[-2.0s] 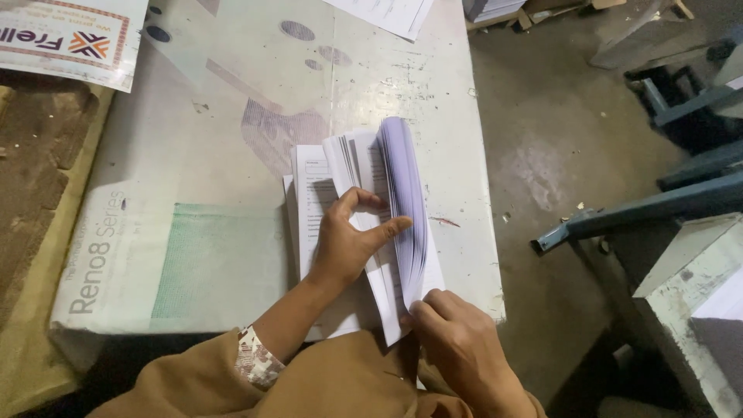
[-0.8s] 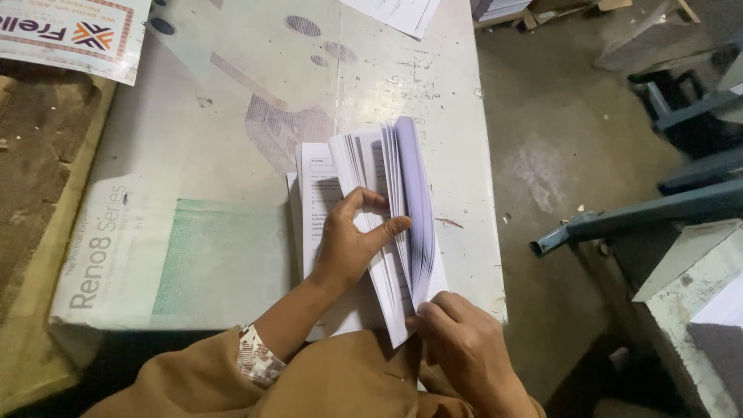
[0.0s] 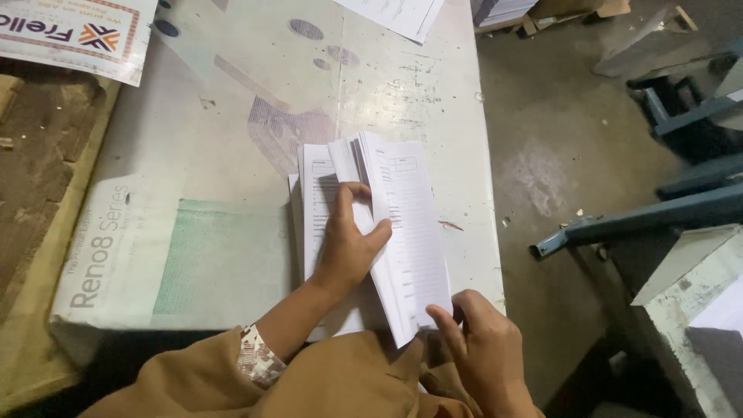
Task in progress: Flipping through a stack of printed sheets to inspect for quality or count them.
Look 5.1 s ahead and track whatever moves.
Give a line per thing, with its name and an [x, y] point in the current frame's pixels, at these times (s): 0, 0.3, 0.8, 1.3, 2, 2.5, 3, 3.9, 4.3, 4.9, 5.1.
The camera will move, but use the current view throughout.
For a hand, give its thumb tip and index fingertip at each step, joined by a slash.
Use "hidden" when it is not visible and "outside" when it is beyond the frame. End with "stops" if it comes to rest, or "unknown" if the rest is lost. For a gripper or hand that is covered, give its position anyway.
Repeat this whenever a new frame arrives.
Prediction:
left hand: [385, 222]/[368, 198] [380, 226]/[396, 211] [414, 229]/[389, 219] [410, 226]/[388, 219] [381, 224]/[396, 196] [411, 230]/[388, 216] [409, 228]/[385, 217] [380, 226]/[397, 207] [415, 231]/[390, 215] [406, 224]/[384, 215] [392, 224]/[381, 217]
right hand: [431, 311]/[458, 325] [422, 312]/[438, 325] [424, 320]/[432, 333] [432, 315]/[438, 334] [425, 312]/[438, 323] [429, 323]/[426, 335] [428, 317]/[429, 335] [422, 311]/[436, 329] [430, 324]/[430, 337] [419, 315]/[433, 330] [428, 320]/[452, 343]

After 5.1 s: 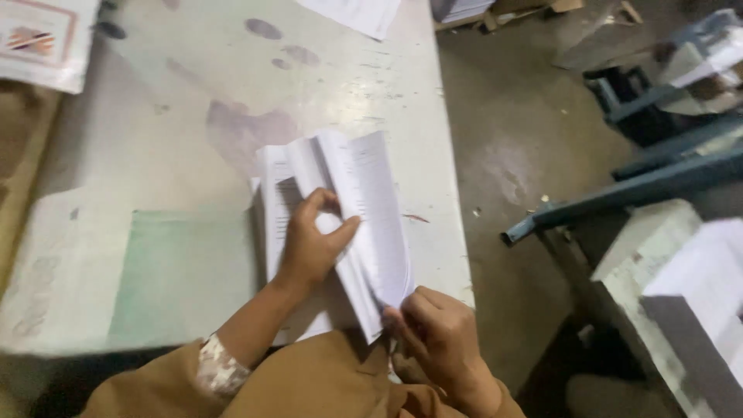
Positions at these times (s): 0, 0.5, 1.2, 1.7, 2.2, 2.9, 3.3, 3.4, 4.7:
bundle of printed sheets: [360, 230] [373, 224] [336, 192] [372, 238] [359, 244] [171, 226] [177, 234] [178, 234] [172, 243]
thick stack of printed sheets: [304, 250] [304, 250] [304, 250] [304, 250] [304, 250] [304, 250] [304, 250] [304, 250] [340, 244]
left hand: [354, 219]/[343, 213] [362, 218]/[347, 174] [302, 205]/[285, 177] [314, 260]/[301, 220] [286, 260]/[283, 218] [124, 257]/[114, 252] [130, 261]/[108, 257] [132, 260]/[102, 254] [305, 319]/[254, 240]
right hand: [391, 310]/[417, 330] [392, 244]/[376, 227] [420, 259]/[417, 236] [410, 261]/[414, 242] [384, 256]/[398, 237] [420, 297]/[428, 294] [400, 316]/[422, 305] [396, 321]/[422, 304] [399, 312]/[419, 277]

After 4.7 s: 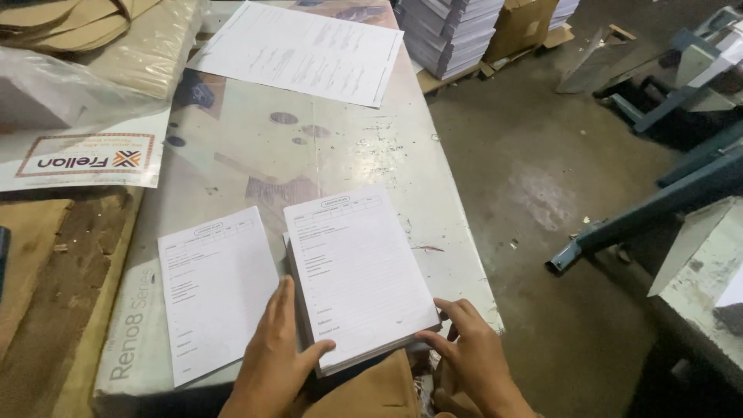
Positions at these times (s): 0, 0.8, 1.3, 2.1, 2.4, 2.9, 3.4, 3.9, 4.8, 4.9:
thick stack of printed sheets: [358, 276] [359, 277] [354, 274] [355, 276] [359, 270] [366, 264] stops
left hand: [331, 346]/[283, 278] [383, 245]/[385, 238] [380, 245]/[380, 235] [370, 232]/[369, 231] [367, 231]/[368, 230] [382, 236]/[362, 226] [389, 244]/[359, 224] [385, 243]/[358, 223] [382, 244]/[356, 224] [379, 241]/[355, 224]
right hand: [418, 333]/[435, 301] [424, 321]/[440, 327] [426, 307]/[440, 326] [410, 319]/[438, 331] [408, 322]/[432, 333] [408, 330]/[428, 339] [408, 330]/[428, 341] [410, 325]/[425, 337] stops

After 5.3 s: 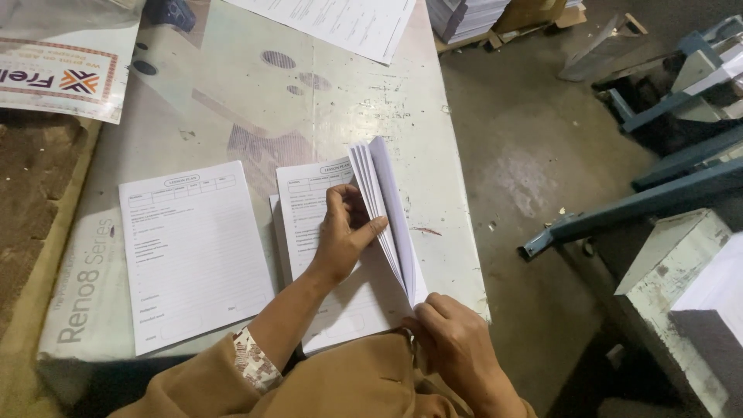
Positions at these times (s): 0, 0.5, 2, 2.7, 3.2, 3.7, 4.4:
left hand: [384, 221]/[358, 198] [378, 219]/[355, 166] [372, 214]/[382, 208] [397, 228]/[365, 219] [391, 222]/[364, 219] [367, 221]/[338, 182] [393, 224]/[367, 214]
right hand: [411, 313]/[430, 333] [413, 314]/[435, 331] [422, 310]/[436, 321] [407, 324]/[421, 333] [413, 318]/[421, 330] [420, 311]/[435, 319] [410, 315]/[419, 333]

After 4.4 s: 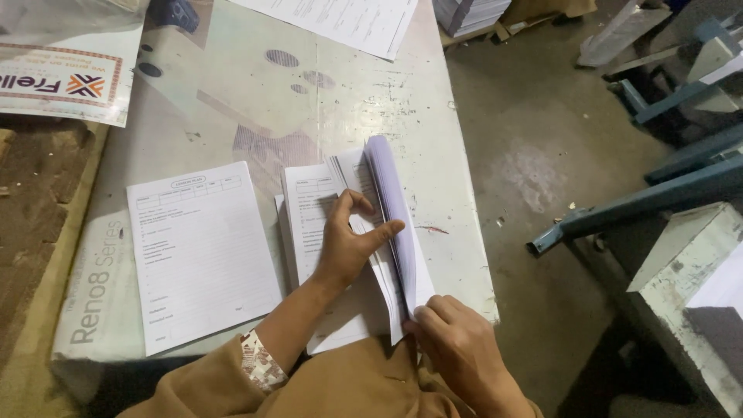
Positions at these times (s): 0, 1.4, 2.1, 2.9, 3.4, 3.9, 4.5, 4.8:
left hand: [399, 224]/[372, 214] [372, 223]/[384, 212] [397, 223]/[377, 220] [373, 229]/[359, 213] [394, 219]/[379, 218] [398, 226]/[372, 220] [374, 224]/[360, 190] [388, 217]/[382, 218]
right hand: [417, 316]/[426, 335] [420, 313]/[442, 325] [416, 320]/[429, 332] [430, 317]/[441, 321] [413, 317]/[432, 329] [414, 321]/[428, 335] [427, 313]/[446, 326] [411, 318]/[435, 330]

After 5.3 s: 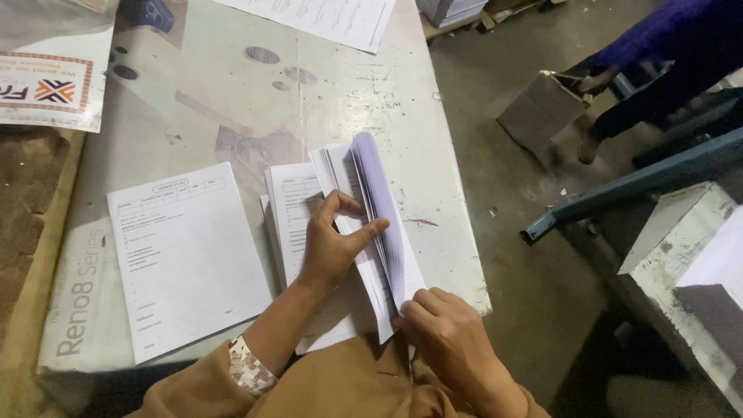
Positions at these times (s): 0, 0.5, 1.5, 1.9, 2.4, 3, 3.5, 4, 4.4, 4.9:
left hand: [384, 223]/[362, 217] [369, 220]/[343, 192] [383, 224]/[360, 203] [375, 220]/[352, 197] [374, 218]/[367, 216] [384, 224]/[361, 219] [384, 222]/[360, 218] [358, 224]/[347, 173] [353, 224]/[362, 200] [383, 228]/[356, 205]
right hand: [400, 313]/[418, 327] [400, 316]/[423, 319] [399, 313]/[418, 329] [399, 314]/[418, 318] [399, 315]/[417, 324] [397, 314]/[418, 326] [398, 313]/[422, 327] [414, 312]/[434, 317] [405, 313]/[424, 327] [416, 314]/[417, 331]

